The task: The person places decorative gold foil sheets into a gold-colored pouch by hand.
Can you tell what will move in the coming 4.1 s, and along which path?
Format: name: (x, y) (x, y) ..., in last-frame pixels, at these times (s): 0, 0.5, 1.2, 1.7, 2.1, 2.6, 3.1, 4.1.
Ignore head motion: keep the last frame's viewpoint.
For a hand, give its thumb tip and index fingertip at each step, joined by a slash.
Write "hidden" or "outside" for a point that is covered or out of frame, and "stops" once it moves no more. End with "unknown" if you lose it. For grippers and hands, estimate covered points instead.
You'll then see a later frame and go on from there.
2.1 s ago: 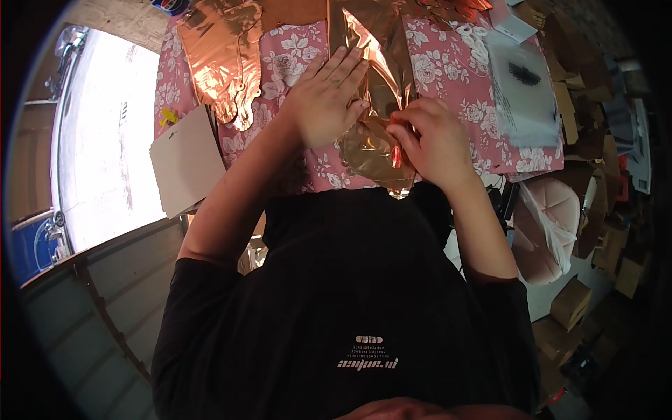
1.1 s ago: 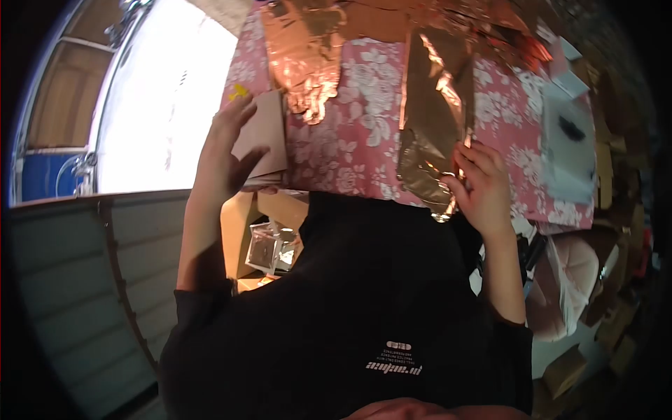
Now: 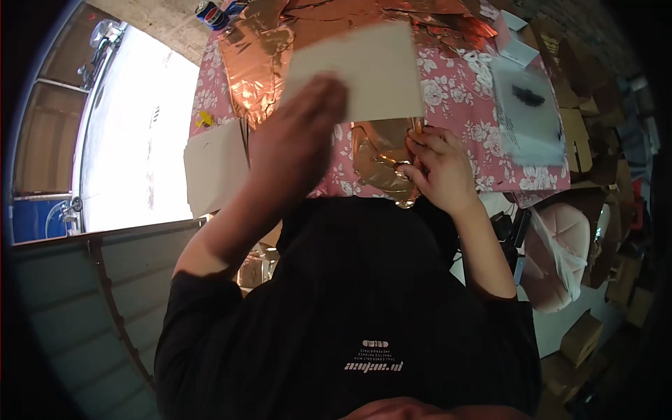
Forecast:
gold foil sheet: (382, 142) (389, 146) (384, 134) (382, 135) (384, 138) (399, 87) (392, 87) (387, 70)
printed FALL backing card: (357, 73) (397, 93) (391, 81) (389, 81) (387, 80) (358, 55) (421, 58) (390, 70)
left hand: (320, 121)/(340, 88) (389, 121)/(398, 103) (381, 103)/(398, 94) (383, 103)/(397, 93) (381, 103)/(395, 92) (357, 97)/(376, 83) (372, 81)/(390, 67) (402, 147)/(400, 98)
right hand: (405, 168)/(413, 140) (404, 171)/(413, 142) (403, 173)/(412, 142) (420, 195)/(398, 149) (431, 147)/(409, 141) (429, 67)/(432, 52) (411, 100)/(420, 69) (413, 96)/(427, 78)

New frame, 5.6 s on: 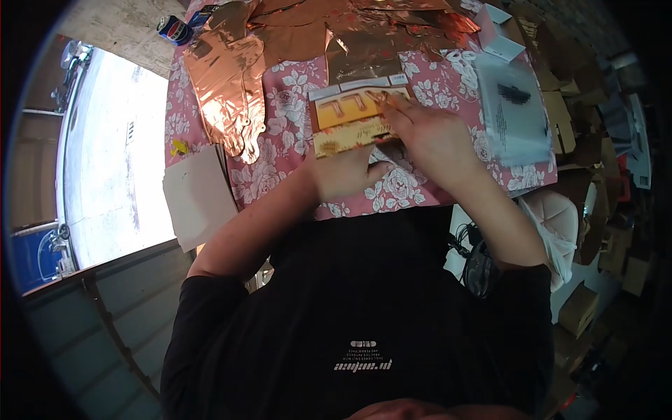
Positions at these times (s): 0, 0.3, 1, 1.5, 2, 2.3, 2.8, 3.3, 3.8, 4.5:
gold foil sheet: (362, 61) (360, 52) (359, 47) (359, 47) (359, 47) (358, 43) (354, 42) (353, 38) (350, 42) (371, 86)
printed FALL backing card: (361, 115) (358, 97) (361, 102) (363, 94) (364, 94) (369, 97) (369, 97) (368, 97) (370, 96) (380, 118)
left hand: (389, 168)/(386, 135) (389, 164)/(371, 138) (387, 167)/(372, 139) (323, 114)/(314, 75) (374, 114)/(372, 78) (375, 114)/(370, 80) unknown
right hand: (406, 130)/(387, 105) (413, 110)/(393, 81) (379, 106)/(376, 81) (382, 106)/(379, 81) (386, 102)/(382, 84) (374, 35)/(392, 29) (366, 41)/(372, 29) (355, 33)/(355, 19) (366, 48)/(361, 37) (375, 104)/(368, 96)

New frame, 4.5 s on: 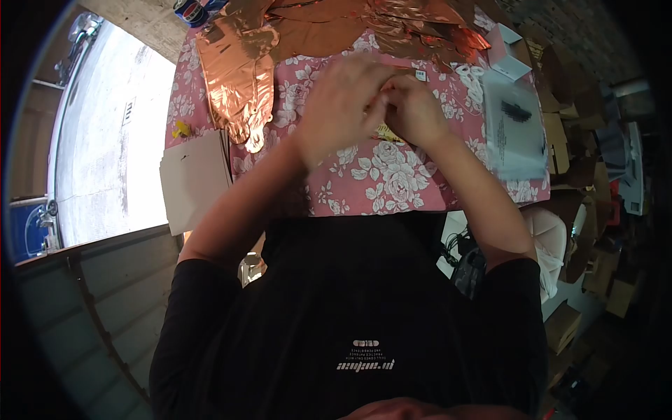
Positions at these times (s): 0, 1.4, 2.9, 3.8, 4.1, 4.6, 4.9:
printed FALL backing card: (388, 121) (416, 145) (423, 144) stops
left hand: (379, 100)/(387, 88) (368, 97)/(380, 74) (366, 114)/(377, 91) (369, 117)/(381, 98) (366, 120)/(377, 104) (360, 124)/(374, 111) (361, 123)/(376, 110)
right hand: (385, 107)/(379, 99) (396, 117)/(397, 95) (418, 75)/(409, 69) (406, 102)/(392, 76) (397, 106)/(392, 79) (455, 67)/(459, 61) (462, 72)/(470, 70)

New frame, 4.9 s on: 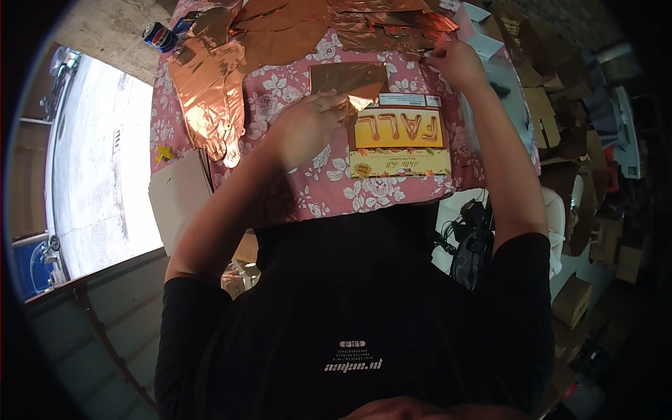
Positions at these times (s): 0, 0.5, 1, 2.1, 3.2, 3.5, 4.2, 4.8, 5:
gold foil sheet: (350, 84) (349, 84) (342, 84) (360, 124) hidden hidden (350, 163) (361, 157) (362, 162)
printed FALL backing card: (399, 134) (399, 134) (399, 134) (354, 93) (356, 107) (357, 106) (354, 159) (362, 146) (362, 155)
small white ribbon coil with straw: hidden (424, 31) (344, 88) hidden hidden hidden hidden hidden hidden
left hand: (330, 124)/(345, 109) (330, 123)/(343, 110) (330, 124)/(342, 111) (329, 137)/(337, 126) (335, 137)/(340, 107) (333, 137)/(342, 108) (330, 167)/(341, 148) (333, 164)/(337, 152) (336, 171)/(344, 155)
right hand: (430, 57)/(439, 54) (419, 36)/(426, 35) (378, 92)/(376, 67) (384, 124)/(364, 113) (365, 91)/(354, 66) (364, 89)/(355, 71) (395, 188)/(394, 186) (395, 174)/(405, 156) (396, 176)/(404, 166)

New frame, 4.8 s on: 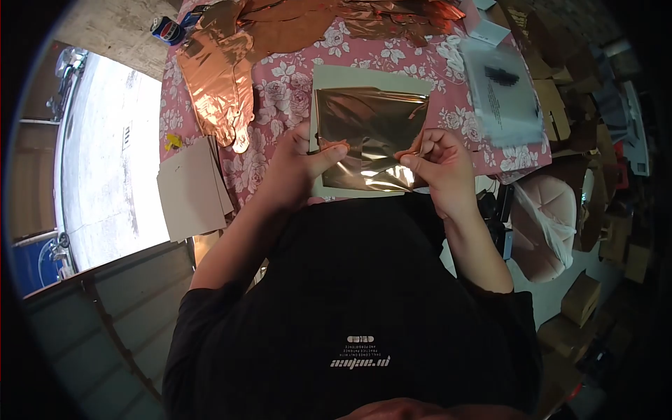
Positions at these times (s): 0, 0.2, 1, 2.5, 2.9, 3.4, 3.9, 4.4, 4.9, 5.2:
gold foil sheet: (371, 139) (371, 144) (370, 159) (368, 163) (363, 148) (368, 150) (388, 162) (408, 179) (468, 193) (503, 216)
printed FALL backing card: (372, 128) (371, 137) (372, 149) (370, 150) (365, 139) (371, 140) (393, 150) (416, 168) (476, 185) (508, 211)
left hand: (342, 145)/(346, 133) (345, 152)/(353, 136) (347, 157)/(353, 143) (353, 159)/(355, 145) (346, 150)/(350, 136) (349, 149)/(354, 134) (376, 158)/(378, 138) (388, 155)/(395, 150) (452, 116)/(446, 103) (503, 116)/(516, 99)
right hand: (405, 156)/(415, 138) (406, 158)/(414, 148) (416, 132)/(417, 136) (411, 135)/(419, 113) (404, 171)/(439, 125) (408, 182)/(439, 147) (425, 184)/(429, 160) (434, 186)/(439, 172) (494, 199)/(496, 195) (521, 228)/(524, 225)

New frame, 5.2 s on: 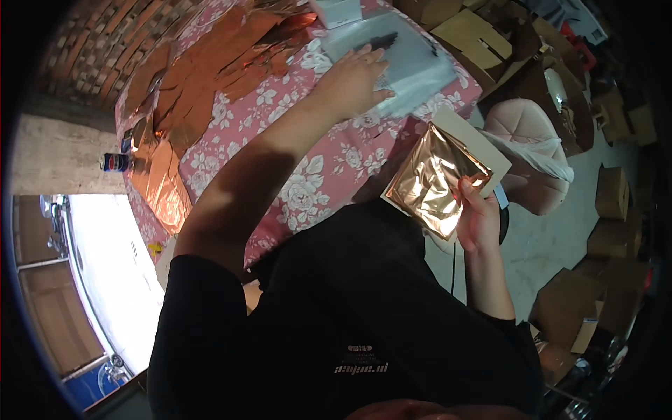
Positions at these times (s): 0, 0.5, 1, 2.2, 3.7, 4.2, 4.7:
gold foil sheet: (438, 181) (444, 176) (392, 180) (374, 198) (355, 231) (353, 216) (345, 213)
printed FALL backing card: (447, 171) (452, 167) (396, 168) (379, 190) (358, 223) (357, 208) (349, 203)
clear plastic bag: (391, 58) (371, 51) (233, 133) (271, 185) (270, 189) stops
left hand: (386, 84)/(389, 58) (361, 68)/(357, 55) (233, 154)/(219, 145) (293, 221)/(290, 201) (297, 209)/(295, 205) (298, 217)/(298, 205) (291, 228)/(291, 210)
right hand: (466, 182)/(470, 177) (472, 178)/(472, 168) (422, 174)/(419, 163) (400, 190)/(397, 178) (378, 215)/(375, 213) (375, 203)/(372, 192) (367, 200)/(366, 190)

